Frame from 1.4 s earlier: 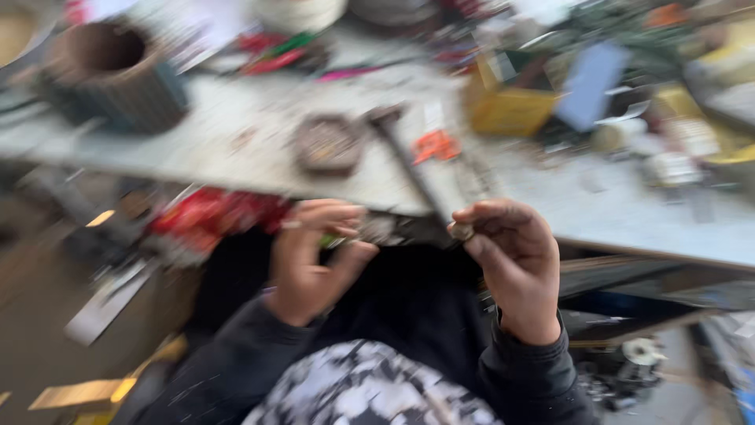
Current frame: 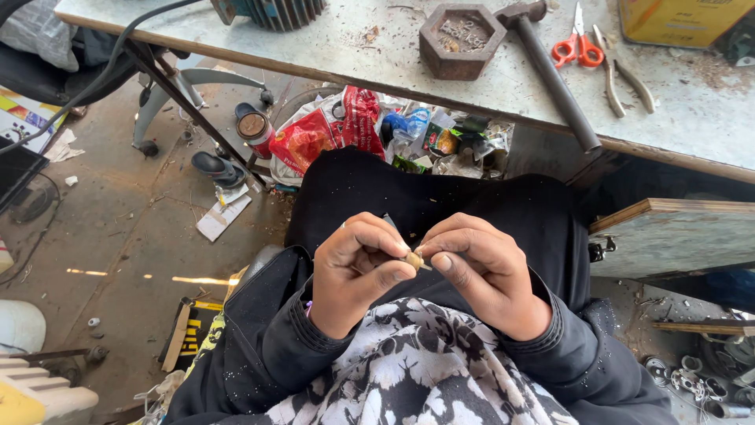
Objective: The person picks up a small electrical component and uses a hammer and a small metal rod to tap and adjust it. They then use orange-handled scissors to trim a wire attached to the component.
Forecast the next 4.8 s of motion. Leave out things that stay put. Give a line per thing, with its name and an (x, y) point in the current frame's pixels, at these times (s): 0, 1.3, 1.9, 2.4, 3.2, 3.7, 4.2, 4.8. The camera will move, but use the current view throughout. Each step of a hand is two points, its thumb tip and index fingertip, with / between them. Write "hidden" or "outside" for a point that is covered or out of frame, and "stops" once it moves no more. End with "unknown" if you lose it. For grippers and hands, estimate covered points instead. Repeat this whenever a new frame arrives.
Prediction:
small electrical component: (414, 259) (421, 258) (425, 247) (423, 245) (419, 242) (408, 231) (410, 230) (414, 235)
left hand: (407, 270)/(396, 253) (415, 275)/(413, 239) (423, 263)/(423, 236) (423, 255)/(423, 227) (418, 255)/(418, 225) (409, 241)/(408, 215) (408, 239)/(409, 216) (404, 245)/(408, 221)
right hand: (437, 259)/(425, 252) (430, 266)/(430, 250) (441, 245)/(437, 233) (438, 246)/(434, 236) (435, 248)/(436, 241) (422, 237)/(419, 224) (426, 234)/(423, 225) (428, 233)/(426, 226)

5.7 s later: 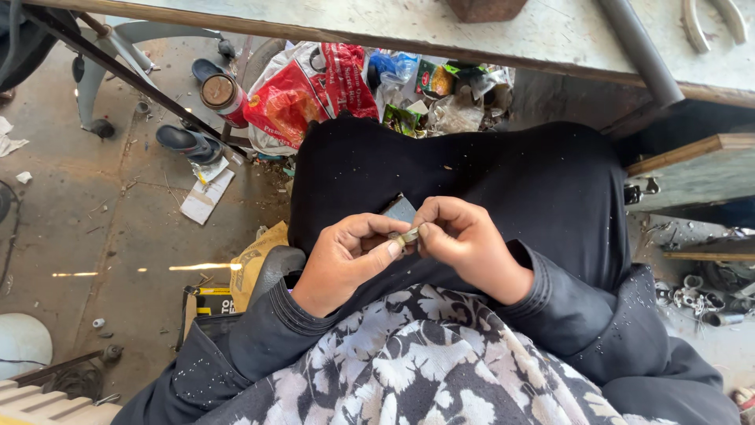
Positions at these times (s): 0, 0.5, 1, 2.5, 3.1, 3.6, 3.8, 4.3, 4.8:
small electrical component: (405, 238) (383, 232) (384, 230) (393, 239) (392, 241) (406, 258) (406, 265) (418, 267) (410, 261)
left hand: (392, 247)/(404, 231) (387, 237)/(391, 219) (390, 243)/(389, 220) (391, 252)/(394, 235) (400, 251)/(404, 234) (417, 283)/(411, 260) (417, 273)/(417, 269) (415, 284)/(420, 272) (408, 274)/(420, 263)
right hand: (420, 232)/(417, 236) (391, 249)/(397, 228) (399, 239)/(400, 229) (419, 243)/(420, 249) (410, 274)/(415, 254) (415, 277)/(418, 268) (413, 291)/(419, 283) (432, 286)/(447, 302) (431, 275)/(441, 301)

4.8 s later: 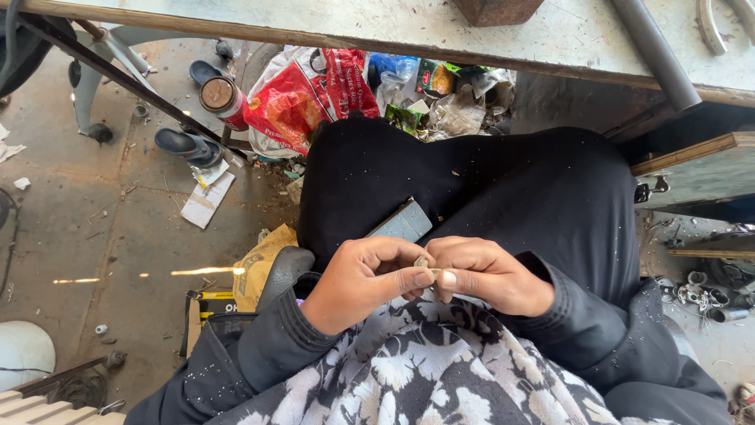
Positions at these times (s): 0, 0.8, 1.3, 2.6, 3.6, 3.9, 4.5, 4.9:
small electrical component: (421, 263) (410, 257) (408, 254) (418, 250) (405, 257) (381, 267) (383, 243) (388, 246)
left hand: (420, 276)/(431, 265) (414, 272)/(415, 250) (416, 269)/(412, 249) (403, 257)/(417, 259) (389, 271)/(397, 268) (372, 260)/(382, 254) (365, 251)/(372, 232) (369, 247)/(376, 232)
right hand: (443, 278)/(453, 303) (423, 269)/(423, 261) (419, 269)/(426, 259) (439, 248)/(429, 260) (429, 264)/(417, 249) (421, 268)/(413, 256) (412, 280)/(418, 248) (417, 279)/(423, 268)

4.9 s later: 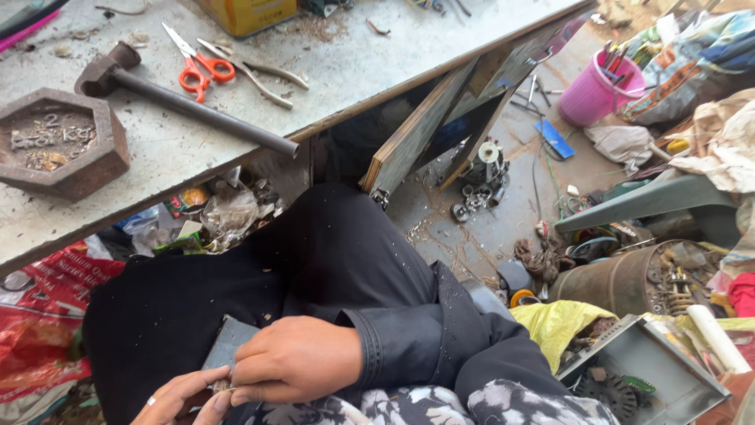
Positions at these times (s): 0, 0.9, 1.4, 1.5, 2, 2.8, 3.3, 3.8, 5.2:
small electrical component: (222, 385) hidden hidden hidden (230, 420) (243, 379) (240, 385) (239, 379) (231, 381)
left hand: (222, 389)/(218, 370) (237, 395)/(244, 397) (246, 404)/(240, 415) (249, 411)/(242, 422) (243, 412)/(238, 423) (244, 391)/(234, 369) (235, 394)/(227, 380) (230, 396)/(225, 370) (215, 388)/(223, 366)
right hand: (240, 408)/(247, 388) (242, 389)/(255, 405) (246, 413)/(269, 416) (244, 413)/(262, 423) (242, 403)/(264, 423) (261, 370)/(277, 382) (257, 385)/(230, 368) (260, 377)/(245, 365) (250, 382)/(242, 373)

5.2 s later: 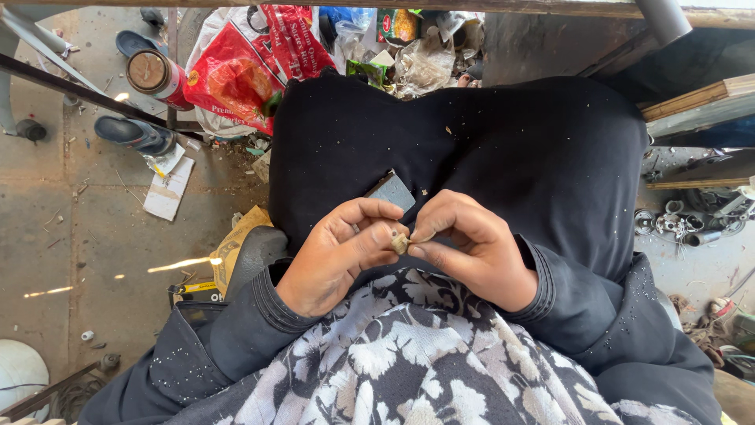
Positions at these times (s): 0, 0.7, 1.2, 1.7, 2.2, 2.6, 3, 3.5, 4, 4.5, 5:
small electrical component: (399, 238) (394, 261) (391, 257) (388, 253) (385, 249) (397, 226) (390, 225) (383, 226) (391, 241) (384, 230) (395, 231)
yellowish tape strip: hidden hidden hidden hidden hidden hidden (403, 240) (400, 237) (401, 261) (411, 226) (406, 250)
left hand: (381, 233)/(392, 219) (388, 233)/(393, 276) (390, 241)/(379, 262) (389, 239)/(373, 259) (387, 225)/(389, 253) (392, 237)/(409, 214) (390, 241)/(387, 219) (386, 241)/(400, 222) (390, 254)/(394, 233) (377, 237)/(394, 214) (385, 244)/(391, 228)
right hand: (417, 252)/(418, 241) (410, 266)/(411, 261) (392, 274)/(399, 252) (392, 276)/(410, 269) (387, 265)/(404, 257) (401, 243)/(417, 241) (402, 262)/(426, 262) (405, 254)/(426, 259) (403, 286)/(428, 288) (411, 241)/(408, 226) (402, 272)/(422, 272)

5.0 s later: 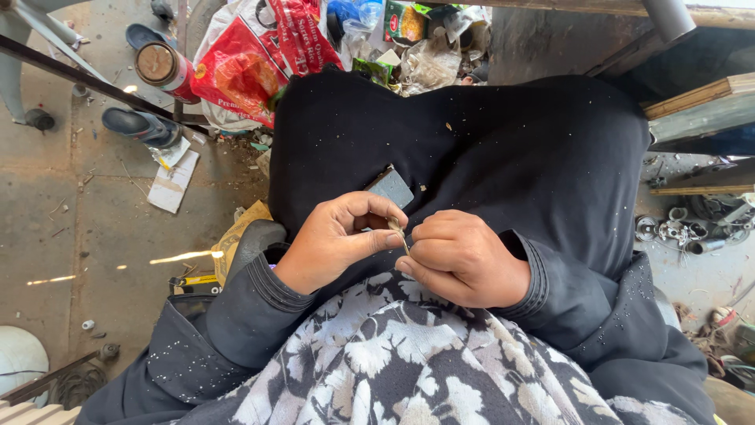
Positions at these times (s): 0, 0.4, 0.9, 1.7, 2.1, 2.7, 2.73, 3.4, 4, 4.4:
small electrical component: (395, 227) (399, 242) (396, 237) (391, 228) (395, 226) (385, 232) (384, 230) (389, 226) (386, 226) (358, 194)
yellowish tape strip: (406, 246) (401, 248) (403, 241) (402, 228) (406, 231) (405, 234) (404, 232) (402, 227) (408, 227) (405, 214)
left hand: (385, 240)/(392, 224) (380, 241)/(401, 215) (389, 249)/(405, 221) (385, 238)/(396, 218) (393, 240)/(403, 220) (386, 241)/(384, 225) (385, 240)/(384, 223) (385, 236)/(395, 221) (382, 234)/(384, 218) (354, 200)/(361, 179)
right hand: (402, 267)/(422, 268) (409, 263)/(418, 269) (406, 255)/(410, 250) (405, 240)/(417, 233) (406, 241)/(427, 244) (409, 248)/(423, 247) (409, 244)/(422, 243) (399, 239)/(408, 228) (403, 239)/(416, 235) (411, 236)/(419, 228)

